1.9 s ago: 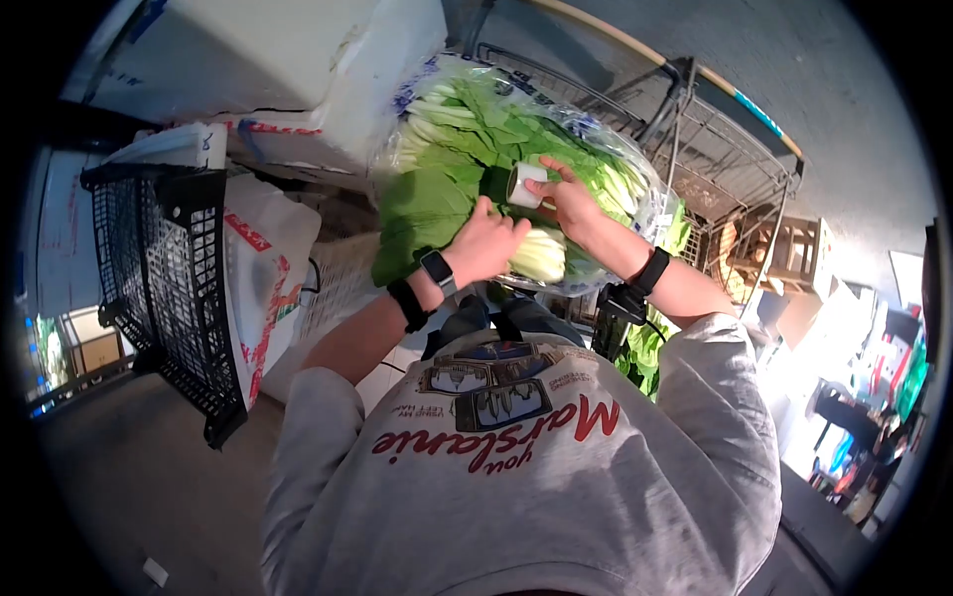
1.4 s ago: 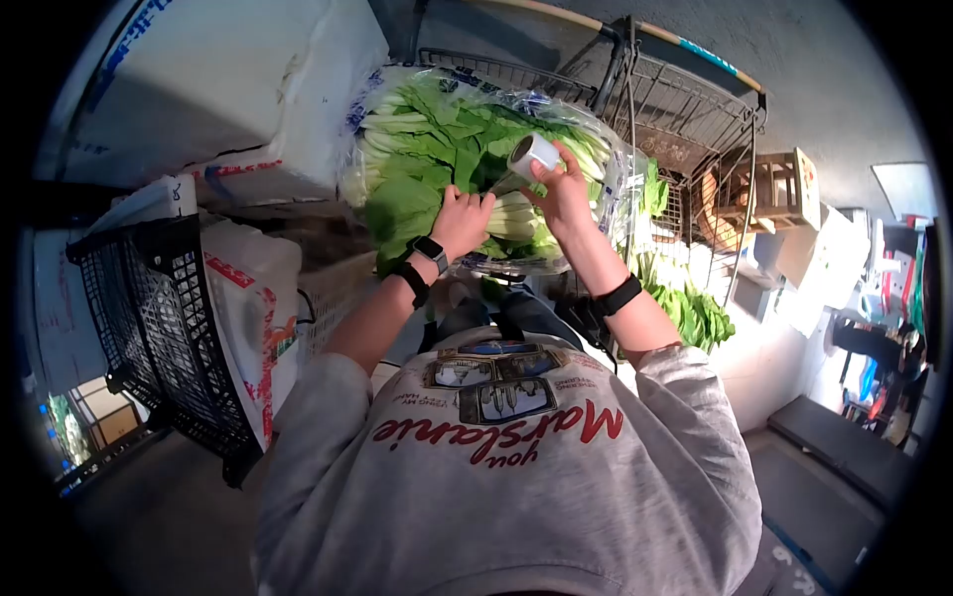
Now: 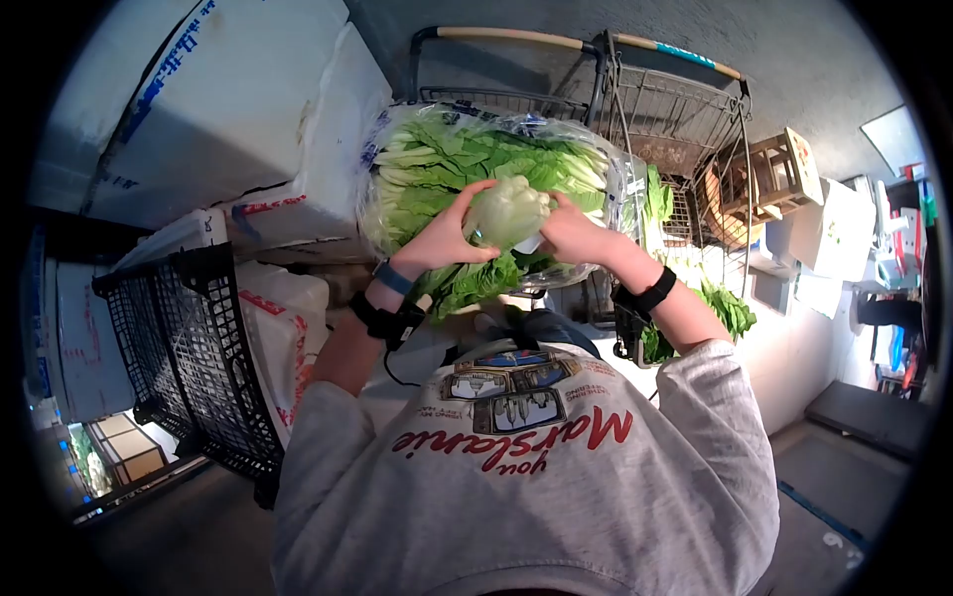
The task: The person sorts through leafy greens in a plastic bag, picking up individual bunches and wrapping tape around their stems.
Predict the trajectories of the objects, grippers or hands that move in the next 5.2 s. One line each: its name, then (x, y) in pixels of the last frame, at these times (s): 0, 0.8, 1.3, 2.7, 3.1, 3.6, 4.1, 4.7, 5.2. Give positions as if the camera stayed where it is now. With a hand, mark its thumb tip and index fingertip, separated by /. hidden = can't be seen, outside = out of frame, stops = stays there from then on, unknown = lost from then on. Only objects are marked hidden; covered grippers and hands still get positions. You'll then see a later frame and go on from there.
bunch of bok choy: (491, 234) (495, 245) (490, 249) (458, 250) (449, 217) (491, 257) (448, 228) (491, 219) (471, 248)
roll of clear tape: (530, 240) (517, 205) (517, 208) (459, 173) (536, 242) (488, 185) (506, 233) (504, 213) (503, 196)
left hand: (497, 245)/(490, 175) (516, 259)/(524, 222) (508, 265)/(505, 219) (479, 263)/(462, 235) (460, 211)/(460, 206) (504, 273)/(498, 238) (468, 230)/(447, 213) (491, 231)/(485, 206) (494, 248)/(478, 221)
right hand: (547, 240)/(522, 212) (525, 182)/(523, 180) (519, 195)/(528, 182) (462, 172)/(445, 142) (539, 258)/(525, 185) (512, 205)/(481, 145) (510, 247)/(499, 183) (550, 189)/(518, 132) (509, 209)/(487, 156)

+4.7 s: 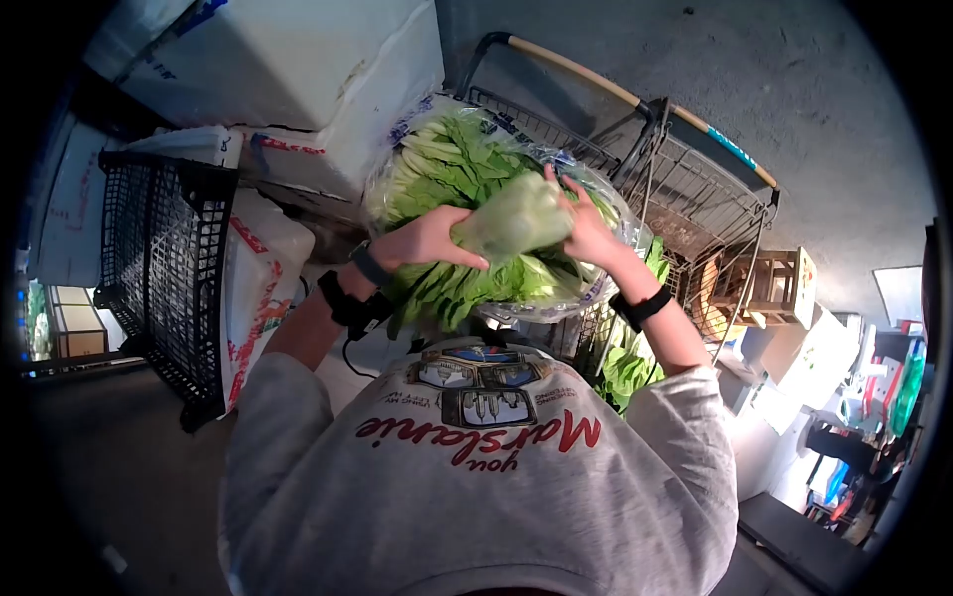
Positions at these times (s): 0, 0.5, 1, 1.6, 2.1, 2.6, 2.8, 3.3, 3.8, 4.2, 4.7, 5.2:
bunch of bok choy: (488, 241) (461, 258) (498, 247) (491, 244) (483, 249) (428, 245) (462, 261) (685, 325) (692, 281) (639, 283) (662, 278) (662, 278)
roll of clear tape: (503, 239) (507, 223) (533, 225) (524, 242) (539, 249) (519, 230) (508, 205) stops
left hand: (484, 254)/(487, 227) (481, 267)/(476, 236) (492, 212)/(504, 204) (497, 215)/(498, 185) (478, 231)/(492, 186) (430, 225)/(443, 189) (474, 222)/(483, 210) (657, 347)/(682, 367) (651, 285)/(640, 285) (638, 281)/(630, 283) (600, 248)/(602, 253) (469, 231)/(470, 224)
right hand: (554, 231)/(545, 168) (509, 239)/(507, 181) (538, 241)/(534, 190) (522, 251)/(513, 212) (545, 261)/(523, 226) (517, 241)/(514, 216) (526, 214)/(537, 188) (677, 345)/(667, 332) (681, 301)/(698, 302) (643, 300)/(665, 297) (641, 265)/(644, 248) (570, 282)/(590, 269)

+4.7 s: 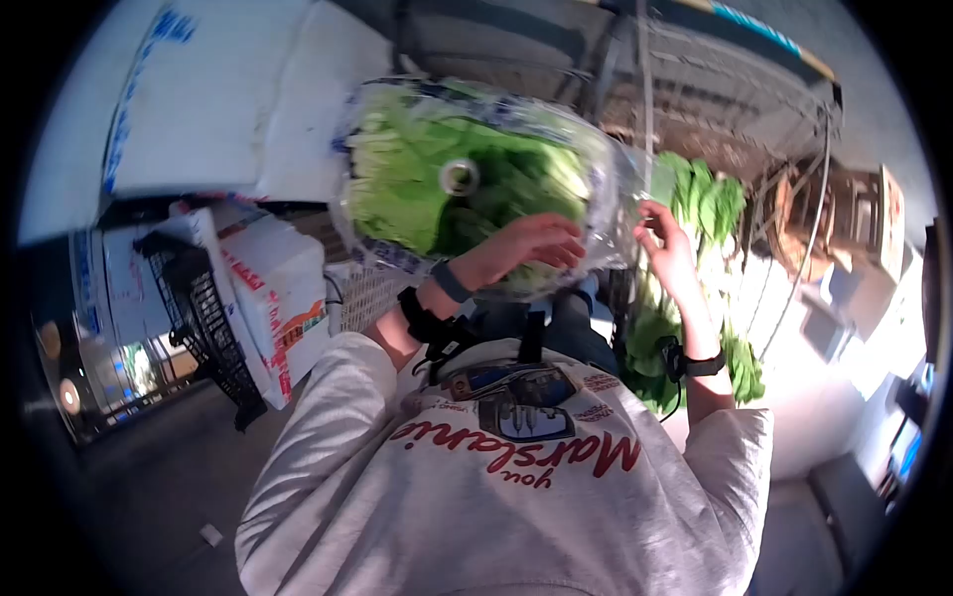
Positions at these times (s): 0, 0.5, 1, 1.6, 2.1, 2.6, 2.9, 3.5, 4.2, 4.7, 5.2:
bunch of bok choy: hidden (506, 247) (478, 246) (395, 209) (412, 226) (394, 209) (372, 203) (393, 212) (398, 240) (378, 219) (352, 225)
left hand: (550, 221)/(564, 223) (416, 224)/(419, 216) (509, 268)/(520, 243) (411, 195)/(417, 195) (428, 215)/(432, 211) (404, 200)/(412, 199) (384, 191)/(393, 153) (415, 199)/(419, 190) (425, 243)/(424, 196) (396, 207)/(395, 196) (371, 213)/(367, 200)
right hand: (637, 225)/(644, 199) (550, 255)/(575, 236) (525, 266)/(536, 254) (556, 252)/(555, 240) (537, 242)/(543, 229) (494, 221)/(499, 218) (352, 176)/(372, 170) (576, 260)/(588, 241) (397, 212)/(408, 205) (572, 221)/(566, 190) (522, 226)/(542, 201)

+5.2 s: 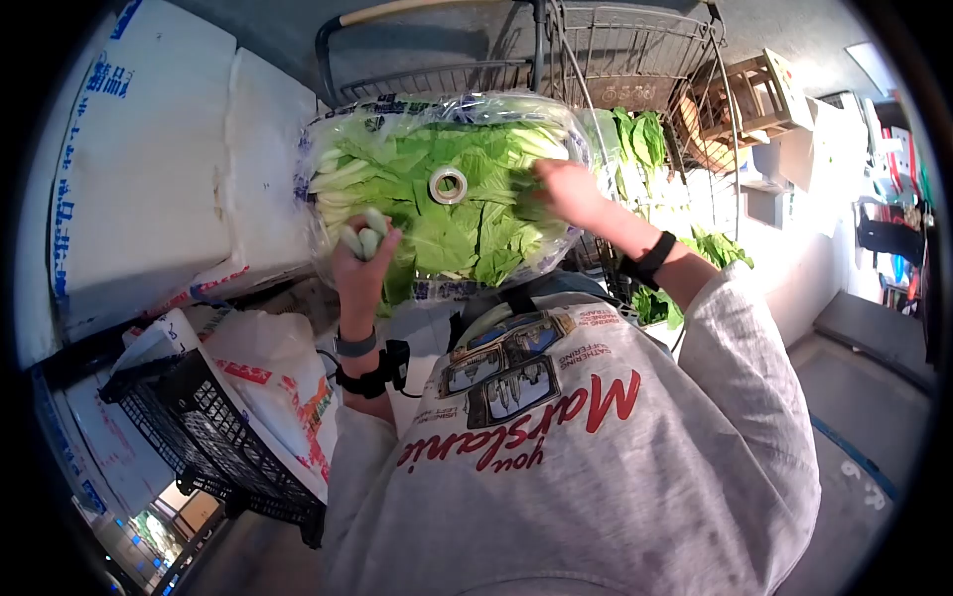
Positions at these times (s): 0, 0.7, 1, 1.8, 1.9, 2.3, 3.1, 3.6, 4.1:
bunch of bok choy: (375, 249) (413, 249) (400, 270) (447, 248) (447, 239) (445, 235) (405, 267) (380, 282) (369, 277)
left hand: (394, 227)/(383, 217) (431, 235)/(418, 225) (415, 250)/(406, 225) (461, 224)/(449, 208) (461, 214)/(450, 203) (462, 212)/(450, 199) (419, 241)/(401, 222) (384, 252)/(369, 239) (370, 251)/(350, 233)
right hand: (527, 197)/(534, 170) (531, 183)/(532, 167) (422, 233)/(426, 208) (529, 165)/(531, 140) (550, 163)/(558, 141) (537, 160)/(554, 136) (487, 149)/(480, 121) (455, 131)/(449, 98) (421, 150)/(400, 125)

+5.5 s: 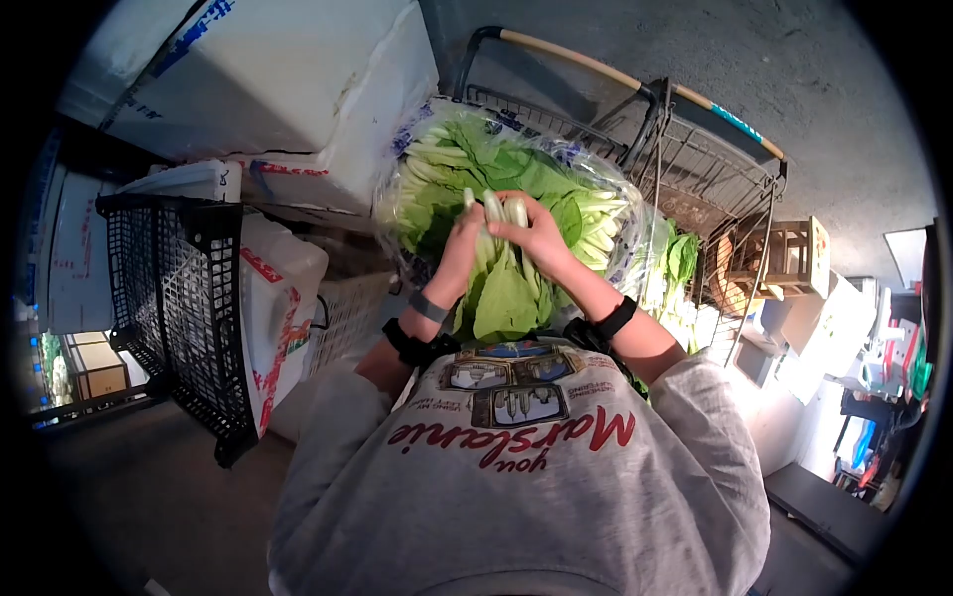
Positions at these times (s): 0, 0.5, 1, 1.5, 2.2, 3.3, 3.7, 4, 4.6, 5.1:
bunch of bok choy: (500, 261) (498, 258) (507, 242) (503, 249) (523, 244) (469, 234) (459, 240) (465, 227) (490, 225) (447, 221)
left hand: (474, 198)/(488, 202) (459, 180)/(491, 191) (495, 206)/(490, 188) (516, 234)/(491, 193) (533, 227)/(517, 194) (464, 199)/(461, 170) (455, 214)/(457, 175) (471, 204)/(459, 168) (493, 191)/(481, 171) (427, 183)/(428, 164)
right hand: (490, 219)/(493, 198) (476, 229)/(485, 200) (498, 193)/(510, 179) (501, 220)/(510, 167) (517, 219)/(512, 176) (599, 178)/(601, 169) (546, 150)/(544, 154) (470, 170)/(462, 167) (490, 176)/(501, 153) (611, 206)/(605, 190)

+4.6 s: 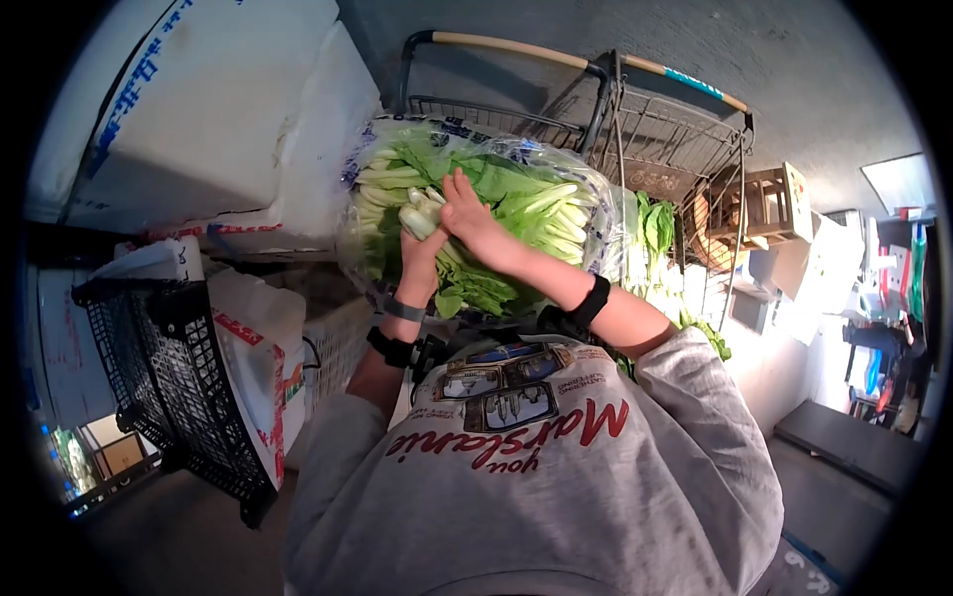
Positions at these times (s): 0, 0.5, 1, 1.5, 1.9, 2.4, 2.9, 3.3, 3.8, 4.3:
bunch of bok choy: (451, 250) (407, 255) (435, 249) (438, 267) (460, 255) (450, 264) (443, 250) (440, 254) (436, 263) (458, 265)
left hand: (448, 214)/(432, 194) (378, 222)/(377, 199) (421, 212)/(414, 189) (390, 222)/(413, 195) (477, 248)/(420, 190) (449, 235)/(432, 211) (428, 221)/(421, 206) (424, 224)/(421, 210) (417, 241)/(414, 226) (445, 240)/(438, 221)
right hand: (440, 204)/(449, 172) (576, 197)/(567, 181) (447, 194)/(447, 182) (409, 270)/(427, 187) (432, 224)/(445, 181) (440, 196)/(432, 205) (529, 185)/(512, 183) (574, 205)/(574, 183) (595, 196)/(592, 182) (589, 193)/(593, 181)

